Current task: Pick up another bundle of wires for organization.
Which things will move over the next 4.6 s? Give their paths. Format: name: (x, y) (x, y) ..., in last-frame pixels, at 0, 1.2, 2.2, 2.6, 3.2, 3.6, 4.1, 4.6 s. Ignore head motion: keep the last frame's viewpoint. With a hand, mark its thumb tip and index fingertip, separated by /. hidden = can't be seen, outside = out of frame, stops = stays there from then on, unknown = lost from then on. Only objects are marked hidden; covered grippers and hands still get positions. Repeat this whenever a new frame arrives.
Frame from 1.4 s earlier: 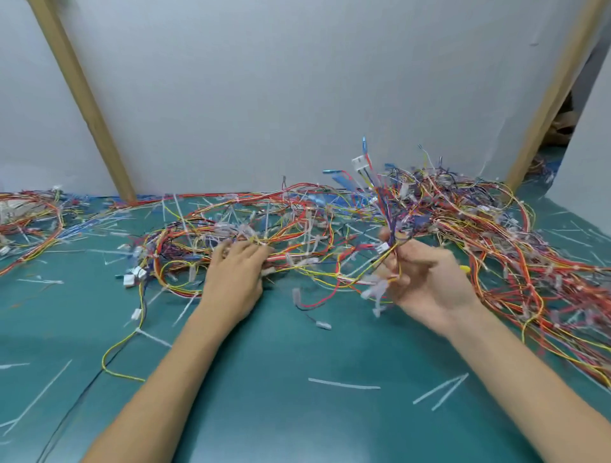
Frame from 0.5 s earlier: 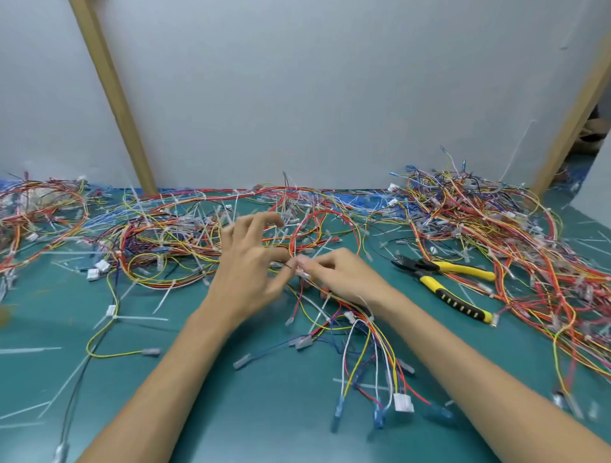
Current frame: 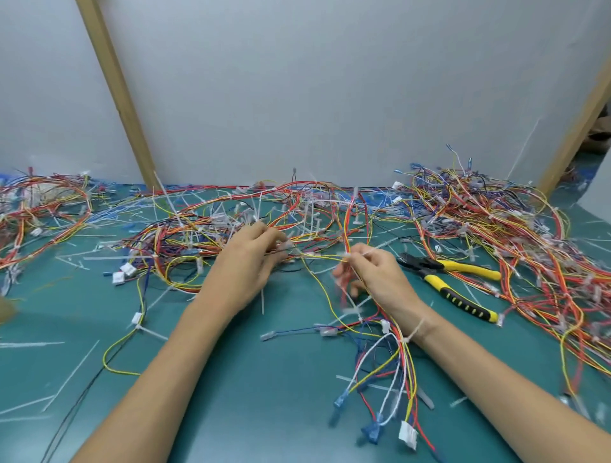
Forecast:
multicolored wire harness with connectors and zip ties: (368, 304) (367, 311) (416, 278) (437, 267) (426, 270) (428, 265) (436, 272) (442, 273)
left hand: (284, 252)/(282, 241) (300, 256)/(299, 253) (224, 252)/(233, 224) (216, 235)/(224, 224) (217, 231)/(228, 228) (219, 232)/(226, 223) (276, 258)/(289, 222) (290, 254)/(295, 254)
right hand: (345, 256)/(345, 265) (332, 259)/(338, 272) (404, 224)/(407, 235) (442, 239)/(465, 260) (297, 257)/(304, 254) (318, 284)/(325, 281) (324, 293)/(325, 287) (319, 295)/(321, 296)

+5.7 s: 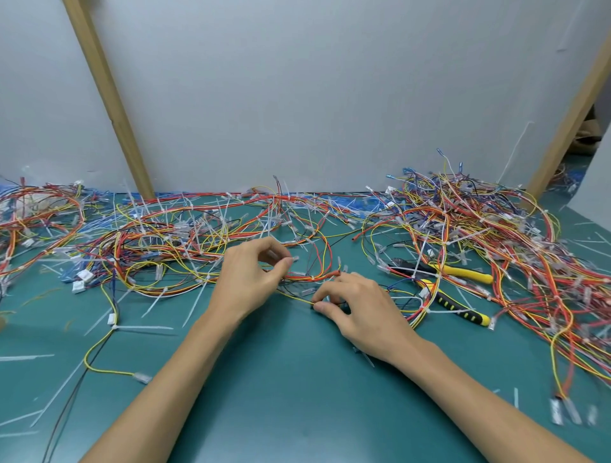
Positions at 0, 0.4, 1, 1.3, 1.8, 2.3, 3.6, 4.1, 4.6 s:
multicolored wire harness with connectors and zip ties: (437, 277) (437, 279) (438, 279) (439, 280) (420, 292) (414, 339) (389, 317) (336, 261) (332, 278)
left hand: (290, 261)/(289, 262) (293, 282)/(287, 269) (285, 267)/(288, 252) (279, 258)/(286, 257) (237, 247)/(240, 243) (237, 255)/(255, 227) (364, 321)/(401, 314) (331, 277)/(339, 260) (327, 260)/(325, 267)
right hand: (313, 301)/(313, 303) (313, 301)/(314, 302) (315, 299)/(312, 297) (357, 264)/(356, 274) (399, 239)/(407, 260) (360, 265)/(346, 269) (400, 267)/(384, 253) (413, 270)/(423, 231) (411, 288)/(403, 273)

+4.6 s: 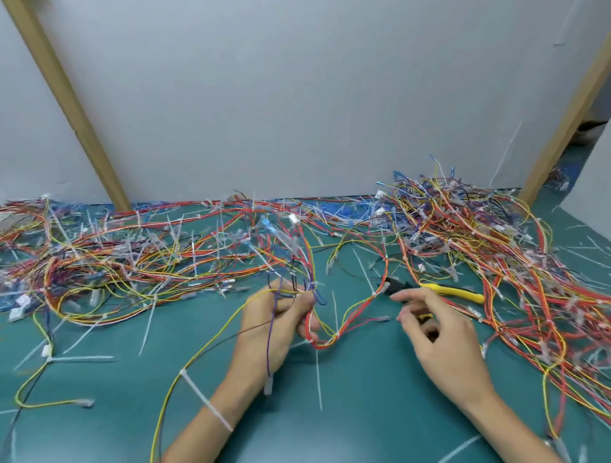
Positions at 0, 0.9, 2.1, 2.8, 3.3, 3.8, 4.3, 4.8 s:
multicolored wire harness with connectors and zip ties: (315, 320) (336, 333) (344, 299) (348, 319) (348, 310) (348, 309) (357, 294) (457, 236)
left hand: (312, 291)/(309, 300) (328, 290)/(341, 305) outside (328, 259)/(328, 255) (308, 261)/(311, 260) (280, 224)/(273, 231) (301, 213)/(298, 206) (239, 271)/(227, 274)
right hand: (400, 314)/(392, 302) (333, 283)/(331, 297) (342, 207)/(343, 215) (342, 253)/(338, 252) (339, 262)/(336, 258) (340, 261)/(336, 251) (349, 242)/(347, 242) (455, 157)/(434, 152)

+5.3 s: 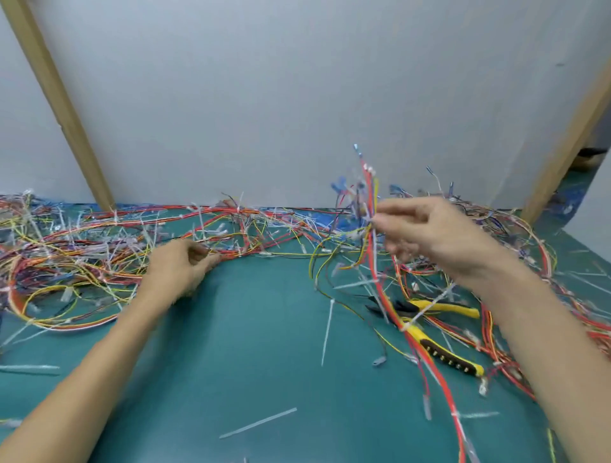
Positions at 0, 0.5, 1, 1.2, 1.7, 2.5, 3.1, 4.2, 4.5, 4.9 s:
multicolored wire harness with connectors and zip ties: (380, 291) (344, 305) (328, 315) (318, 318) (317, 315) (327, 311) (319, 317) (339, 286) (353, 286) (341, 299)
left hand: (218, 255)/(206, 255) (327, 249)/(323, 251) (327, 257)/(325, 265) (323, 258)/(319, 260) (324, 261)/(323, 259) (331, 261)/(333, 264) (333, 268)/(324, 266) (283, 222)/(297, 219) (318, 245)/(330, 251) (318, 272)/(329, 237)
right hand: (373, 224)/(365, 217) (337, 254)/(330, 225) (325, 263)/(335, 252) (327, 264)/(333, 280) (331, 262)/(340, 279) (335, 265)/(350, 277) (332, 266)/(336, 275) (347, 237)/(341, 225) (353, 237)/(358, 237) (339, 236)/(326, 233)

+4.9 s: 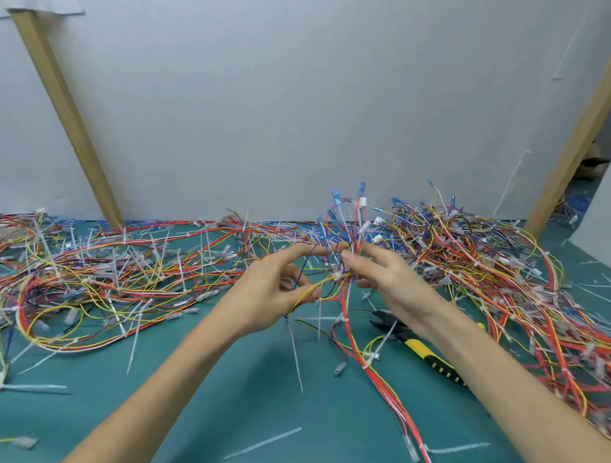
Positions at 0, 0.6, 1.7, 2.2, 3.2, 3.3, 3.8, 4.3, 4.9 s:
multicolored wire harness with connectors and zip ties: (345, 315) (355, 326) (351, 320) (351, 320) (335, 329) (316, 325) (325, 316) (316, 315) (312, 321)
left hand: (322, 289)/(332, 253) (287, 286)/(297, 282) (254, 252)/(252, 250) (257, 256)/(250, 258) (256, 230)/(247, 241) (259, 229)/(248, 245) (253, 212)/(240, 217) (225, 209)/(215, 220) (270, 271)/(269, 282)
right hand: (341, 252)/(329, 250) (356, 265)/(349, 251) (358, 266)/(348, 252) (358, 268)/(351, 257) (253, 249)/(257, 237) (254, 245)/(262, 237) (299, 248)/(306, 250) (303, 270)/(307, 254) (297, 280)/(310, 242)

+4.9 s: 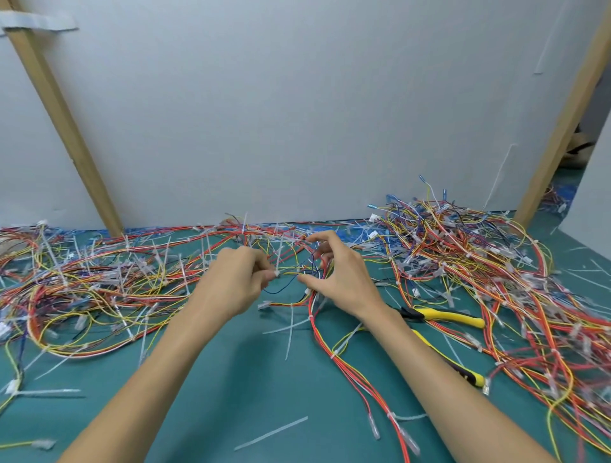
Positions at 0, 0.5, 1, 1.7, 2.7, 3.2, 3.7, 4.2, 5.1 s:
multicolored wire harness with connectors and zip ties: (313, 317) (317, 318) (329, 315) (331, 315) (306, 315) (340, 287) (328, 280) (349, 294) (332, 324)
left hand: (271, 270)/(270, 281) (260, 269)/(261, 286) (267, 275)/(267, 270) (264, 263)/(267, 266) (256, 253)/(258, 263) (261, 237)/(258, 251) (264, 250)/(252, 266) (259, 252)/(260, 267) (300, 307)/(303, 296)
right hand: (297, 278)/(308, 241) (295, 258)/(305, 224) (304, 247)/(310, 231) (280, 263)/(287, 264) (330, 225)/(332, 268) (296, 245)/(295, 260) (318, 242)/(314, 256) (317, 242)/(315, 254) (318, 288)/(318, 278)

